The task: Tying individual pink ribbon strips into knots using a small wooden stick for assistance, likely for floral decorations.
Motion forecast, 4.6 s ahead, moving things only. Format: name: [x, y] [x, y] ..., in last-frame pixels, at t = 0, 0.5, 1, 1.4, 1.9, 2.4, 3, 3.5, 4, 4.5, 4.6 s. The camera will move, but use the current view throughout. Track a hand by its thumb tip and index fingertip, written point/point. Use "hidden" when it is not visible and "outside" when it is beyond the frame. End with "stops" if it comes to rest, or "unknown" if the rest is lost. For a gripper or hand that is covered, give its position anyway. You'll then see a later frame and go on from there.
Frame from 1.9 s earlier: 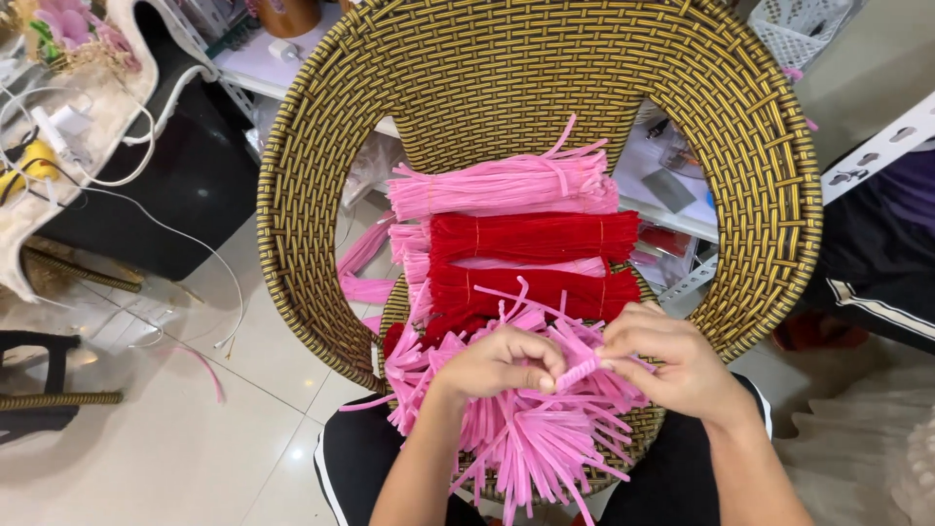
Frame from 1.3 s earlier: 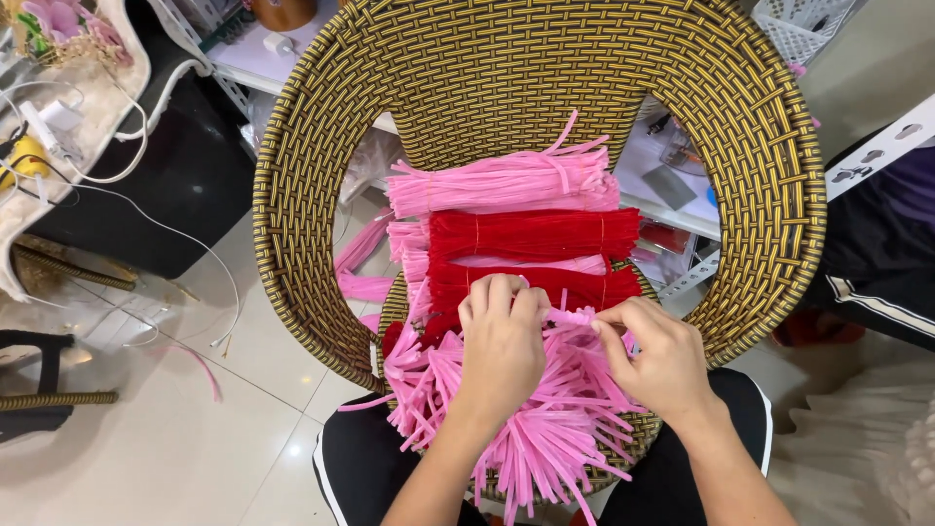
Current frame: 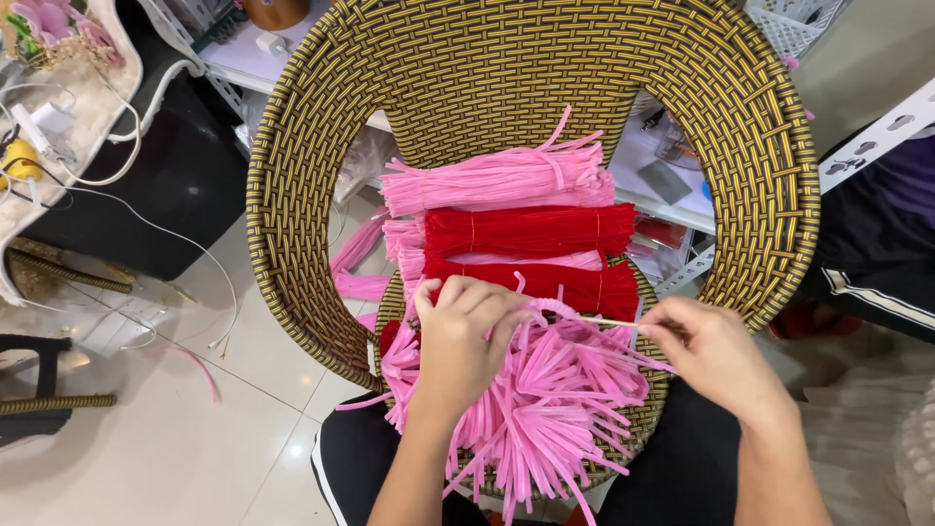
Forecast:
knotted pink pipe-cleaner bunch: [544, 313] [550, 299] [563, 314] [551, 307] [554, 310] [552, 317] [526, 305] [561, 306] [576, 313] [597, 317] [612, 313]
thin wooden stick: [608, 321] [600, 342] [588, 370] stops
left hand: [525, 308]/[529, 303] [544, 309]/[553, 306] [566, 320]/[566, 297] [549, 306]/[540, 292] [558, 310]/[549, 299] [549, 301]/[548, 294] [515, 290]/[512, 283] [561, 315]/[565, 291] [550, 319]/[556, 321] [525, 341]/[542, 346] [532, 355]/[539, 360]
right hand: [637, 332]/[639, 336] [541, 355]/[549, 297] [582, 328]/[557, 303] [583, 336]/[587, 312] [604, 320]/[590, 319] [591, 336]/[589, 340] [591, 373]/[586, 354] [573, 313]/[570, 287] [591, 301]/[585, 288] [629, 282]/[633, 268] [639, 273]/[642, 262]

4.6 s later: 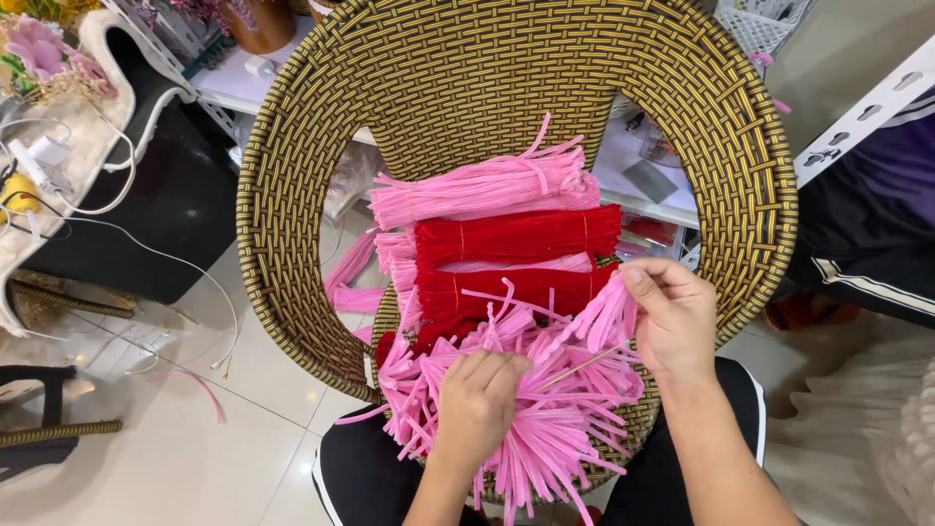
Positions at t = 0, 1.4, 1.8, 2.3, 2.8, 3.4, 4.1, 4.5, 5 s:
knotted pink pipe-cleaner bunch: [599, 316] [540, 331] [539, 309] [539, 312] [559, 324] [566, 334] [553, 345] [556, 332] [558, 329]
left hand: [522, 362]/[529, 366] [553, 328]/[547, 324] [516, 314]/[515, 304] [535, 328]/[541, 318] [565, 345]/[566, 342] [569, 356]/[572, 353] [552, 330]/[549, 336] [569, 359]/[556, 335] [563, 350]/[536, 366]
right hand: [623, 275]/[626, 264] [556, 334]/[542, 324] [599, 305]/[598, 295] [558, 335]/[553, 316] [570, 332]/[578, 334] [572, 329]/[572, 346] [553, 352]/[558, 367] [565, 329]/[562, 340] [575, 333]/[579, 323]

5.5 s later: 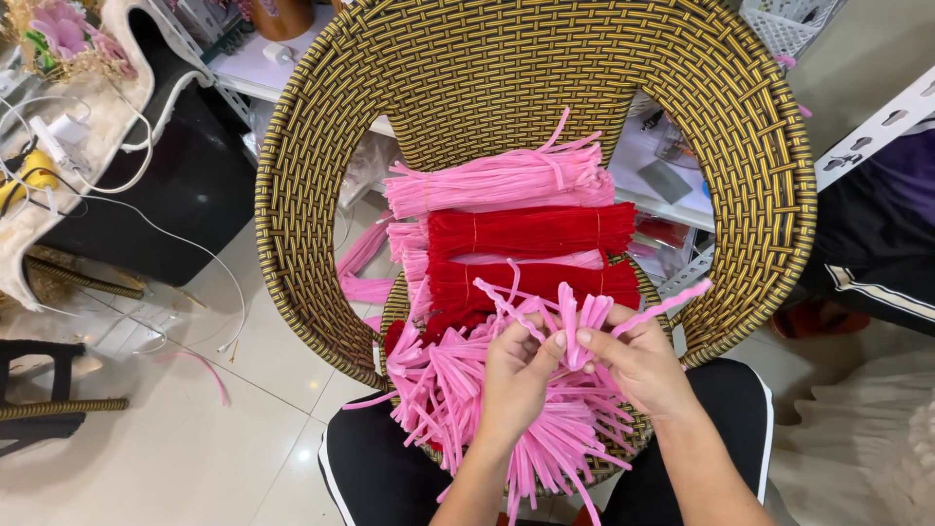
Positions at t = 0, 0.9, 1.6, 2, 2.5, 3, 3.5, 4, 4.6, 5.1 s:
knotted pink pipe-cleaner bunch: [576, 326] [577, 323] [574, 319] [574, 320] [575, 332] [577, 332] [582, 356] [597, 351] [596, 363] [605, 360]
left hand: [565, 334]/[567, 336] [579, 338]/[576, 332] [577, 333]/[578, 331] [569, 332]/[578, 326] [589, 349]/[575, 336] [574, 344]/[571, 351] [598, 359]/[612, 367] [609, 357]/[594, 380] [590, 357]/[601, 388] [598, 367]/[607, 383]
right hand: [576, 335]/[566, 326] [576, 329]/[575, 323] [580, 326]/[574, 311] [582, 327]/[580, 329] [574, 335]/[575, 326] [574, 326]/[577, 337] [589, 325]/[553, 338] [575, 335]/[572, 358] [588, 344]/[586, 343] [587, 325]/[587, 318]

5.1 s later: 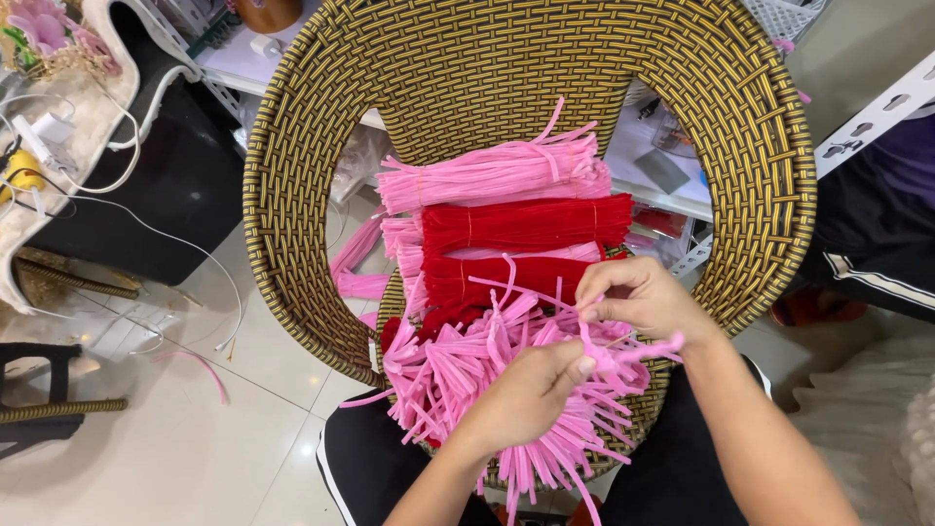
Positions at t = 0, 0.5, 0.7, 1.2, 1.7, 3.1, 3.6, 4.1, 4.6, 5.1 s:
knotted pink pipe-cleaner bunch: [602, 357] [569, 314] [572, 321] [589, 342] [566, 305] [571, 320] [572, 319] [577, 328] [570, 321] [562, 321]
left hand: [595, 364]/[605, 380] [561, 317]/[558, 324] [564, 331]/[564, 330] [579, 353]/[571, 371] [554, 310]/[562, 300] [566, 331]/[573, 322] [569, 322]/[573, 317] [574, 326]/[590, 326] [569, 323]/[585, 341] [569, 328]/[559, 296]
right hand: [584, 321]/[583, 314] [572, 334]/[569, 333] [571, 329]/[579, 331] [572, 315]/[581, 326] [570, 308]/[566, 319] [575, 310]/[581, 300] [585, 310]/[578, 303] [582, 324]/[585, 310] [571, 319]/[570, 312] [583, 326]/[576, 305]

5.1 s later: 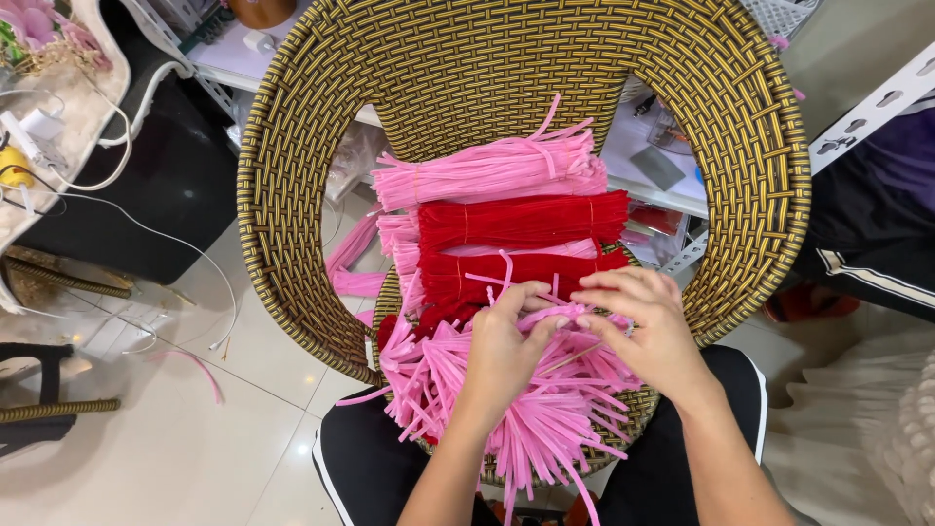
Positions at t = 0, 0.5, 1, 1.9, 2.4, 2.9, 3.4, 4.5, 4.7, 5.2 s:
knotted pink pipe-cleaner bunch: [558, 316] [554, 321] [567, 335] [571, 328] [569, 325] [579, 309] [576, 310] [576, 310] [579, 310] [594, 311]
left hand: [566, 322]/[554, 290] [555, 294]/[550, 315] [551, 312]/[563, 297] [556, 306]/[561, 304] [572, 304]/[576, 295] [580, 314]/[579, 291] [569, 312]/[567, 311] [569, 320]/[568, 310] [566, 317]/[567, 315] [589, 336]/[582, 303]
right hand: [579, 320]/[572, 299] [563, 342]/[567, 341] [582, 343]/[554, 350] [581, 340]/[556, 354] [572, 333]/[573, 323] [582, 317]/[591, 316] [581, 315]/[590, 318] [574, 302]/[568, 287] [579, 302]/[574, 291] [592, 299]/[586, 286]

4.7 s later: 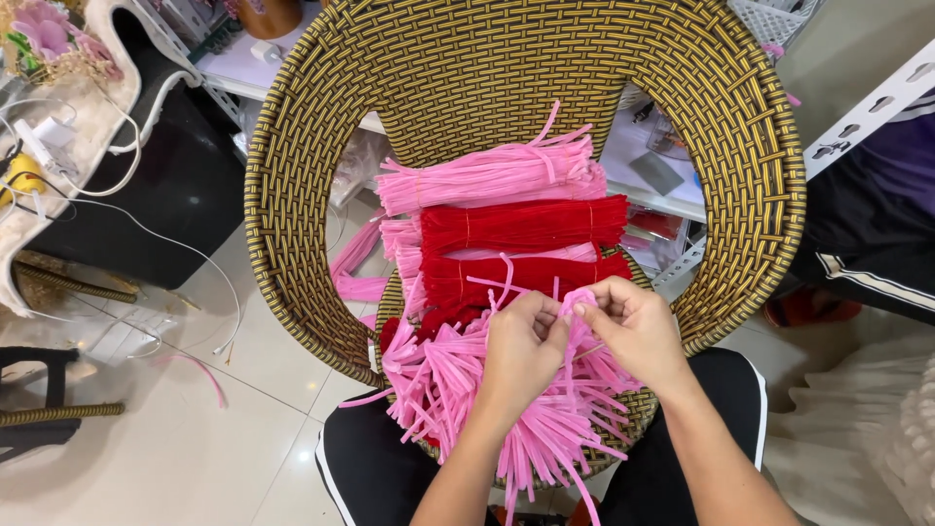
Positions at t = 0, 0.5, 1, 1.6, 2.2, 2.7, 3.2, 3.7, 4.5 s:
left hand: [565, 320]/[566, 318] [587, 337]/[581, 306] [588, 339]/[570, 331] [592, 332]/[584, 328] [592, 330]/[585, 336] [578, 318]/[580, 330] [580, 320]/[582, 326] [590, 337]/[582, 329] [564, 323]/[566, 305]
right hand: [578, 305]/[573, 294] [591, 302]/[585, 289] [593, 305]/[581, 311] [594, 309]/[581, 310] [602, 316]/[580, 291] [597, 316]/[574, 310] [598, 312]/[574, 305] [604, 300]/[587, 295] [576, 291]/[570, 277]

